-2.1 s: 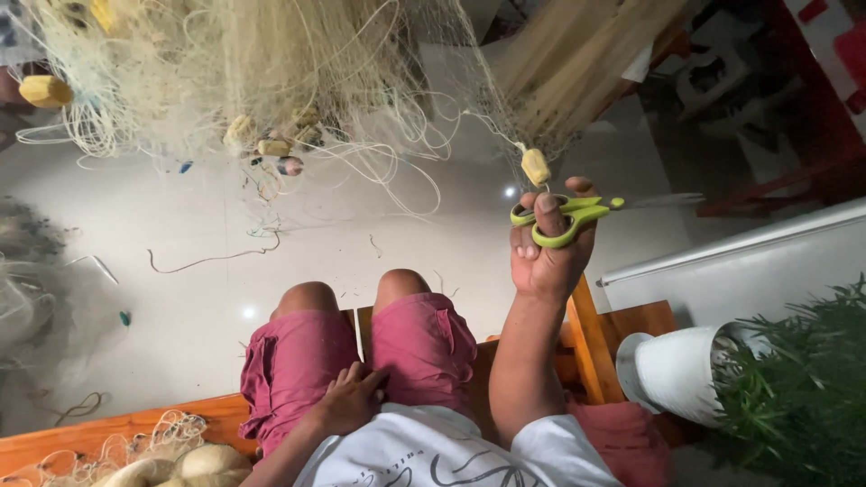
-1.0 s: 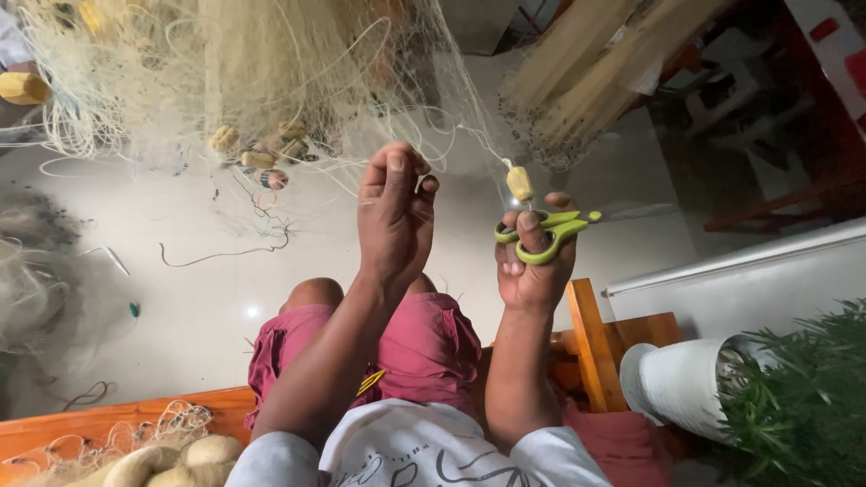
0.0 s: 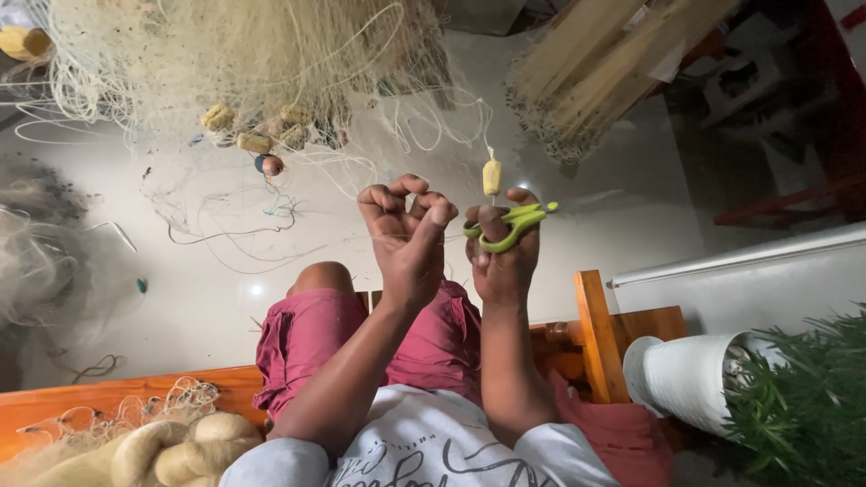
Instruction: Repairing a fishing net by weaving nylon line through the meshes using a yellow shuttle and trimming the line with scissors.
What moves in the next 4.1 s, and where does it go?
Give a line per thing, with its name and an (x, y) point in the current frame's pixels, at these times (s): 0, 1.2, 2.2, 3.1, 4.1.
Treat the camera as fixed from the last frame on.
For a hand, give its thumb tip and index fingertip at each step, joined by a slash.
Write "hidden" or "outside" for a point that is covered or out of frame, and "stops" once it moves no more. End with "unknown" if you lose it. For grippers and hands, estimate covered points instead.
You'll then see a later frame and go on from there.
green-handled scissors: (534, 214) (463, 224) (460, 217) (457, 280) (456, 270)
nylon fishing net with floats: (264, 74) (258, 97) (253, 104) (285, 98) (256, 107)
left hand: (441, 207)/(389, 205) (390, 211)/(356, 218) (383, 209)/(351, 215) (370, 215)/(345, 213) (381, 224)/(355, 226)
right hand: (484, 208)/(513, 194) (480, 255)/(459, 205) (486, 239)/(451, 191) (459, 317)/(448, 299) (460, 304)/(434, 279)

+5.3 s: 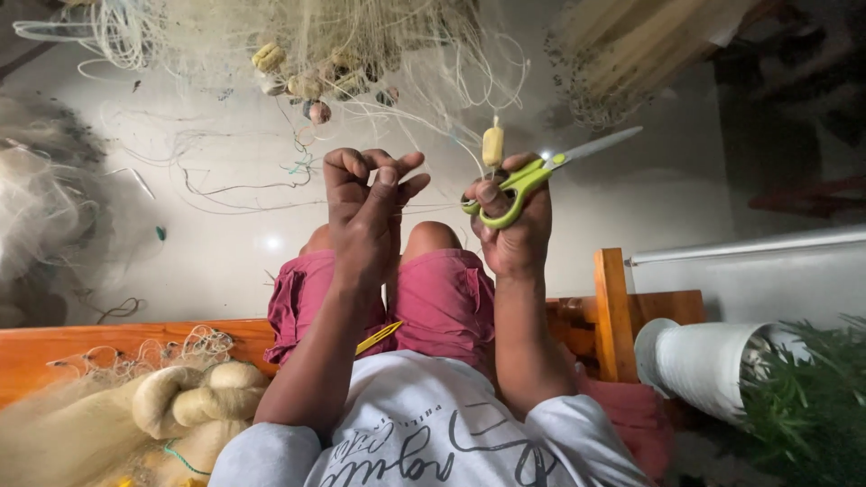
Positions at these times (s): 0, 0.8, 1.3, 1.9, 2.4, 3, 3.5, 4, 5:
green-handled scissors: (544, 166) (559, 195) (573, 194) (585, 191) (473, 295) (472, 277) (465, 279) (473, 289) (450, 367)
nylon fishing net with floats: (318, 43) (345, 56) (321, 63) (335, 59) (365, 70) (368, 79) (323, 87) (292, 90) (311, 81)
left hand: (388, 167)/(362, 170) (412, 178)/(386, 181) (440, 226)/(411, 190) (449, 212)/(411, 181) (441, 211)/(411, 174) (443, 211)/(415, 176) (431, 219)/(401, 189) (393, 201)/(357, 177) (249, 176)/(236, 154)
right hand: (483, 185)/(509, 165) (494, 197)/(526, 186) (506, 195)/(537, 184) (517, 193)/(548, 180) (464, 341)/(447, 304) (461, 322)/(442, 294) (452, 323)/(444, 298) (453, 320)/(452, 279) (465, 363)/(445, 359)

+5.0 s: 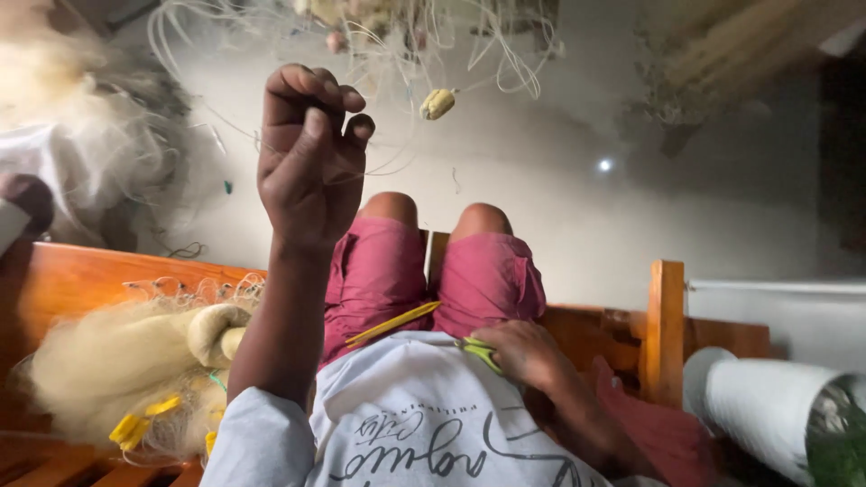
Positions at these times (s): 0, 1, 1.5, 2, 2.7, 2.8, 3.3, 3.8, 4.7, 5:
yellow netting shuttle: (392, 323) (371, 354) (390, 200) (390, 135) (355, 145) (369, 140) (419, 148) (437, 149) (646, 248) (701, 258)
nylon fishing net with floats: (392, 27) outside (288, 1) (295, 11) outside outside (368, 5) (336, 22) (378, 19) (388, 3)
left hand: (320, 117)/(312, 93) outside outside (85, 128)/outside (329, 113)/(290, 96) (332, 106)/(301, 94) (368, 118)/(348, 112) (476, 211)/(417, 150) (446, 214)/(403, 162) (445, 206)/(411, 151)
right hand: (494, 352)/(474, 345) (393, 346)/(396, 342) (391, 228)/(393, 222) (384, 180)/(392, 158) (492, 167)/(483, 138) (473, 177)/(480, 141) (447, 191)/(464, 160) (474, 178)/(481, 171) (695, 270)/(657, 228) (767, 291)/(732, 245)

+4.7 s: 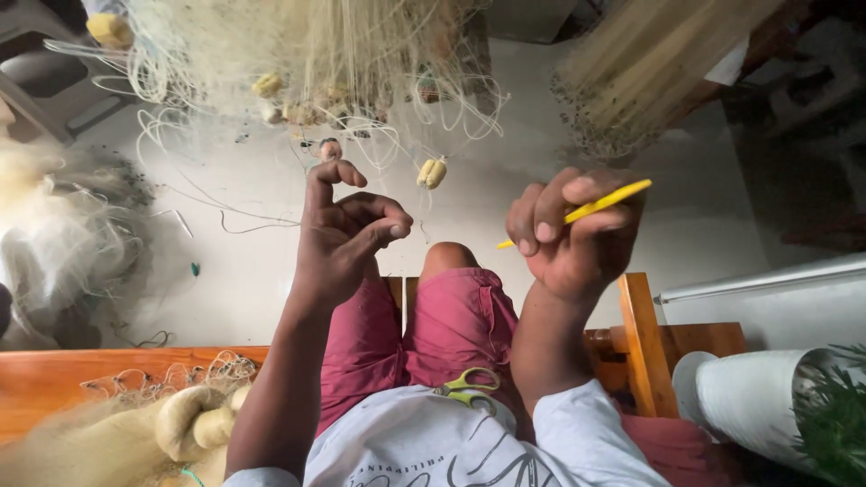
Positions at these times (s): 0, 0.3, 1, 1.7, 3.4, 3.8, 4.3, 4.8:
yellow netting shuttle: (576, 214) (618, 210) (655, 221) (675, 229) (455, 223) (375, 235) (364, 132) (358, 137)
nylon fishing net with floats: (325, 65) (332, 53) (339, 47) (304, 86) (301, 96) (302, 89) (281, 65) (236, 50)
left hand: (407, 223)/(362, 183) (406, 218)/(368, 175) (397, 218)/(366, 184) (380, 235)/(348, 198) (340, 227)/(305, 192) (343, 228)/(304, 187) (315, 207)/(295, 182) (320, 189)/(312, 168)
right hand: (615, 221)/(578, 192) (671, 223)/(634, 190) (705, 237)/(663, 206) (726, 255)/(681, 210) (415, 240)/(421, 201) (357, 229)/(344, 223) (322, 139)/(325, 144) (314, 140)/(320, 143)

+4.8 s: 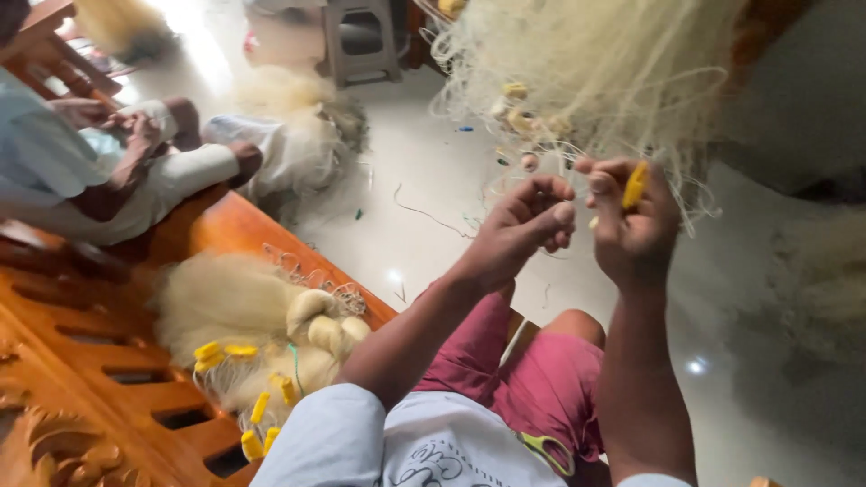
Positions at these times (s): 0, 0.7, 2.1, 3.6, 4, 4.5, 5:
yellow netting shuttle: (633, 187) (666, 223) (653, 237) (618, 204) (596, 194) (570, 309) (647, 206)
nylon fishing net with floats: (582, 84) (617, 91) (613, 116) (615, 111) (613, 113) (613, 115) (601, 112)
left hand: (565, 210)/(565, 191) (585, 204)/(577, 199) (585, 217)/(562, 215) (580, 213)/(556, 203) (597, 210)/(579, 199) stops
right hand: (595, 172)/(597, 176) (629, 203)/(625, 202) (606, 214)/(606, 212) (630, 195)/(626, 191) (609, 199)/(602, 189) (588, 297)/(574, 298) (660, 222)/(676, 202)

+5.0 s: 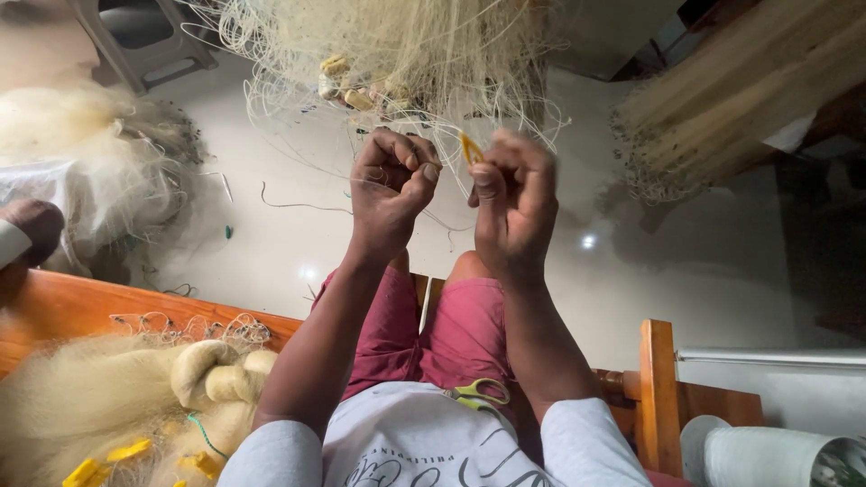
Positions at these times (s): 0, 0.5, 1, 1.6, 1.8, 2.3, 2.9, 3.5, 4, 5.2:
yellow netting shuttle: (472, 154) (638, 307) (466, 247) (527, 273) (518, 337) (490, 149) (405, 158) (490, 248) (545, 290) (614, 219)
nylon fishing net with floats: (399, 65) (393, 66) (406, 74) (410, 72) (405, 67) (381, 48) (378, 35) (391, 46) (399, 62) (387, 52)
left hand: (434, 166)/(410, 164) (423, 167)/(399, 166) (416, 173)/(391, 173) (383, 183)/(378, 181) (399, 194)/(382, 186) (349, 146)/(351, 163) (394, 147)/(393, 158) (405, 152)/(383, 167) (422, 169)/(396, 177) (383, 145)/(382, 156)
right hand: (488, 167)/(496, 141) (639, 312)/(629, 283) (450, 246)/(443, 270) (497, 264)/(490, 283) (477, 338)/(472, 321) (457, 146)/(452, 128) (403, 170)/(401, 138) (470, 263)/(470, 247) (481, 282)/(474, 279) (536, 215)/(526, 176)

